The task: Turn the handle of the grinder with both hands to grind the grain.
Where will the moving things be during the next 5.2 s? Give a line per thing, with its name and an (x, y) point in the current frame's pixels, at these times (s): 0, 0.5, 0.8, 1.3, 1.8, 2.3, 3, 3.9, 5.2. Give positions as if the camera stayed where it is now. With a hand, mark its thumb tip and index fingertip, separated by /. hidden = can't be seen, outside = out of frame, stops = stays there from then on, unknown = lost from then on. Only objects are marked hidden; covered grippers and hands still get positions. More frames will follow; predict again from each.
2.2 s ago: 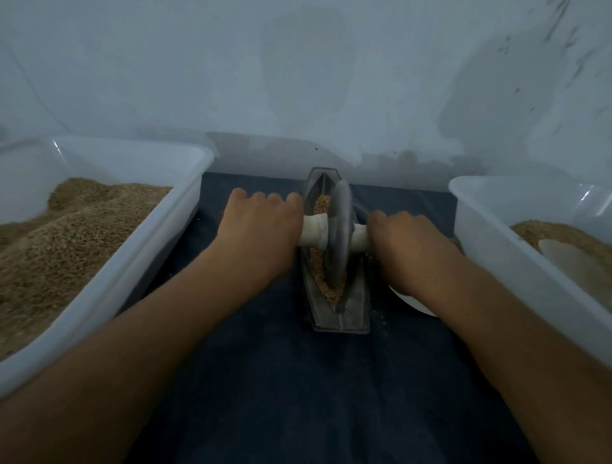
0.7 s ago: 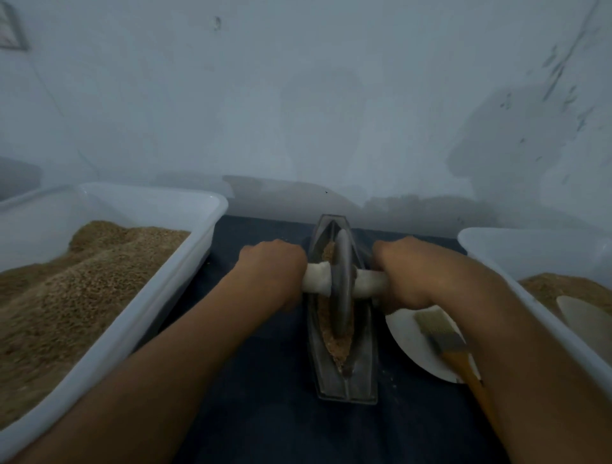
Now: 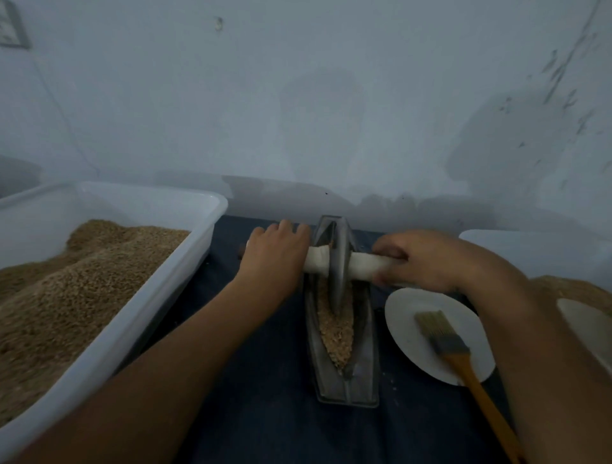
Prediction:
metal grinding wheel with white-wrapped handles: (339, 263) (344, 247) (336, 279) (341, 284) (338, 240) (336, 291) (338, 256) (350, 294) (341, 285)
left hand: (292, 266)/(299, 240) (295, 250)/(300, 233) (282, 279)/(282, 267) (291, 283)/(287, 274) (300, 253)/(305, 206) (286, 278)/(286, 276) (300, 264)/(302, 243) (288, 301)/(289, 288) (285, 299)/(284, 281)
right hand: (370, 276)/(375, 266) (371, 255)/(378, 254) (371, 303)/(389, 279) (373, 304)/(386, 289) (370, 238)/(371, 233) (373, 312)/(395, 294) (370, 252)/(377, 261) (382, 311)/(402, 304) (371, 296)/(385, 282)

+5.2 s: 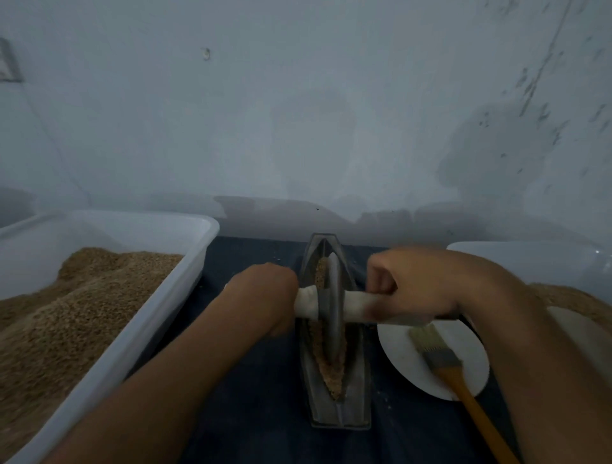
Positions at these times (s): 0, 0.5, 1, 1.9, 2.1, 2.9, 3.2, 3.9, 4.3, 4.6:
metal grinding wheel with white-wrapped handles: (333, 304) (339, 307) (322, 266) (337, 313) (331, 296) (328, 301) (336, 313) (324, 279) (337, 317) (334, 300)
left hand: (278, 320)/(276, 302) (280, 317)/(282, 300) (289, 277)/(287, 260) (272, 327)/(272, 311) (282, 307)/(281, 292) (278, 316)/(274, 304) (271, 325)/(275, 311) (289, 294)/(284, 275) (273, 333)/(275, 318) (287, 307)/(288, 285)
right hand: (361, 315)/(375, 299) (365, 318)/(376, 298) (352, 255)/(353, 249) (371, 341)/(378, 304) (362, 310)/(371, 290) (360, 320)/(373, 290) (370, 340)/(379, 303) (350, 282)/(356, 265) (373, 345)/(374, 305) (363, 317)/(371, 294)

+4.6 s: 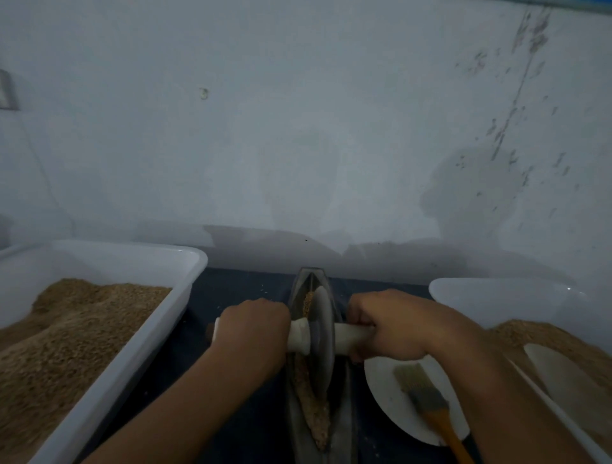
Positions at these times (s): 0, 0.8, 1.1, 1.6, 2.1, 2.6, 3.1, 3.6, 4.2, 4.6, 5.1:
metal grinding wheel with white-wrapped handles: (321, 338) (318, 338) (325, 355) (309, 309) (313, 325) (327, 357) (310, 305) (318, 330) (325, 341) (320, 308) (321, 337)
left hand: (273, 345)/(274, 322) (267, 356)/(267, 332) (261, 370)/(265, 347) (270, 318)/(272, 306) (266, 335)/(267, 322) (261, 369)/(265, 346) (272, 319)/(272, 301) (271, 343)/(270, 322) (274, 350)/(277, 317) (281, 312)/(290, 288) (262, 340)/(265, 320)
right hand: (350, 356)/(358, 333) (347, 358)/(352, 328) (360, 389)/(366, 345) (333, 312)/(333, 297) (339, 339)/(349, 314) (359, 389)/(367, 344) (335, 303)/(333, 294) (345, 350)/(353, 324) (361, 368)/(349, 334) (357, 319)/(358, 302) (368, 370)/(363, 341)

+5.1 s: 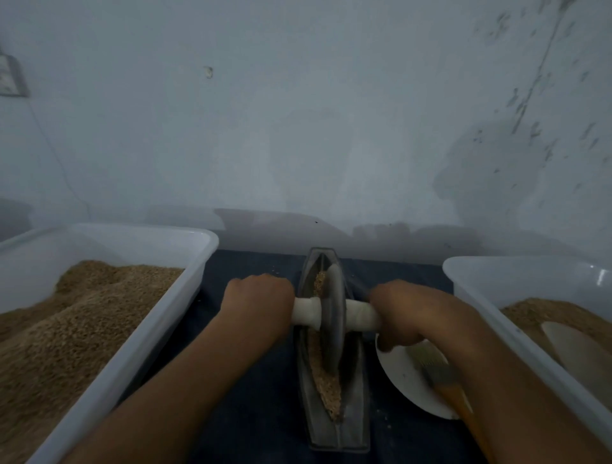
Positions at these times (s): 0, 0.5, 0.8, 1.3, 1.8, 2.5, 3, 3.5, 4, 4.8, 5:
metal grinding wheel with white-wrapped handles: (333, 315) (336, 321) (325, 288) (331, 300) (333, 327) (327, 286) (331, 285) (335, 335) (324, 290) (320, 311) (319, 333)
left hand: (275, 318)/(277, 299) (274, 331)/(274, 317) (280, 291)/(282, 278) (286, 307)/(284, 283) (266, 345)/(269, 323) (288, 286)/(290, 275) (290, 287)/(289, 265) (268, 356)/(264, 336) (282, 297)/(284, 282) (269, 311)/(272, 300) (272, 351)/(270, 331)
right hand: (380, 346)/(375, 319) (379, 353)/(372, 327) (364, 288)/(364, 279) (365, 317)/(370, 302) (377, 370)/(381, 347) (359, 296)/(365, 277) (359, 299)/(368, 284) (380, 374)/(375, 341) (356, 309)/(368, 286) (360, 338)/(372, 308) (371, 365)/(381, 332)

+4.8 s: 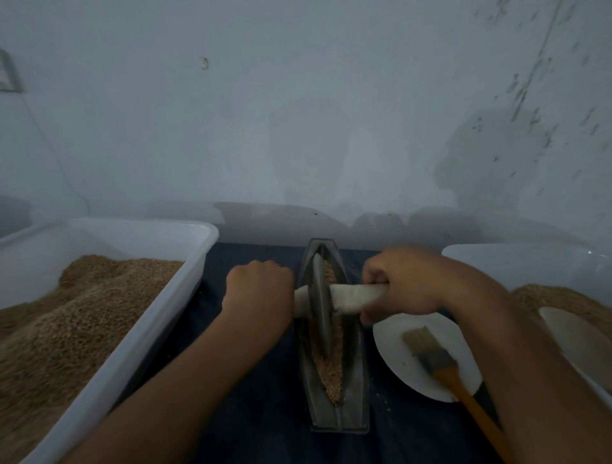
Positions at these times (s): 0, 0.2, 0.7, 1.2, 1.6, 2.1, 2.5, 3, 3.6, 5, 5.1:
metal grinding wheel with white-wrapped handles: (320, 300) (319, 321) (333, 279) (321, 265) (317, 313) (327, 291) (328, 266) (325, 310) (326, 291) (329, 303) (330, 288)
left hand: (270, 301)/(272, 290) (274, 340)/(271, 320) (297, 277)/(294, 262) (283, 278)/(281, 263) (271, 317)/(271, 308) (287, 294)/(287, 278) (292, 267)/(293, 257) (275, 307)/(274, 300) (281, 297)/(284, 282) (288, 304)/(287, 285) (290, 296)/(291, 268)
right hand: (359, 325)/(371, 296) (371, 351)/(380, 319) (363, 284)/(368, 281) (352, 261)/(355, 254) (360, 336)/(365, 298) (357, 297)/(366, 290) (360, 258)/(364, 268) (361, 329)/(369, 298) (353, 293)/(362, 291) (356, 313)/(375, 299) (354, 292)/(367, 291)

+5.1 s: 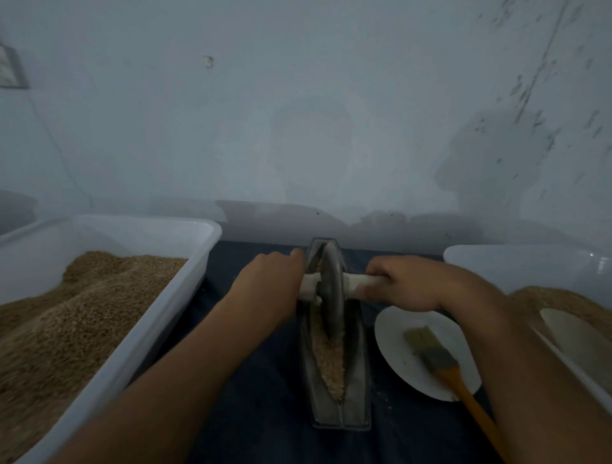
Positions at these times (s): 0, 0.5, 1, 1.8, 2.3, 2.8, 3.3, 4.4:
metal grinding wheel with white-wrapped handles: (332, 286) (328, 266) (331, 312) (332, 267) (334, 301) (331, 304) (325, 267) (331, 285)
left hand: (293, 294)/(294, 266) (290, 275)/(293, 247) (275, 303)/(278, 300) (292, 280)/(303, 247) (282, 292)/(285, 287) (283, 303)/(282, 296) (288, 279)/(297, 252) (286, 295)/(288, 275)
right hand: (356, 290)/(369, 289) (354, 255)/(363, 266) (362, 327)/(382, 312) (357, 255)/(360, 264) (357, 300)/(383, 305) (355, 302)/(380, 308) (351, 248)/(360, 261) (353, 286)/(365, 288)

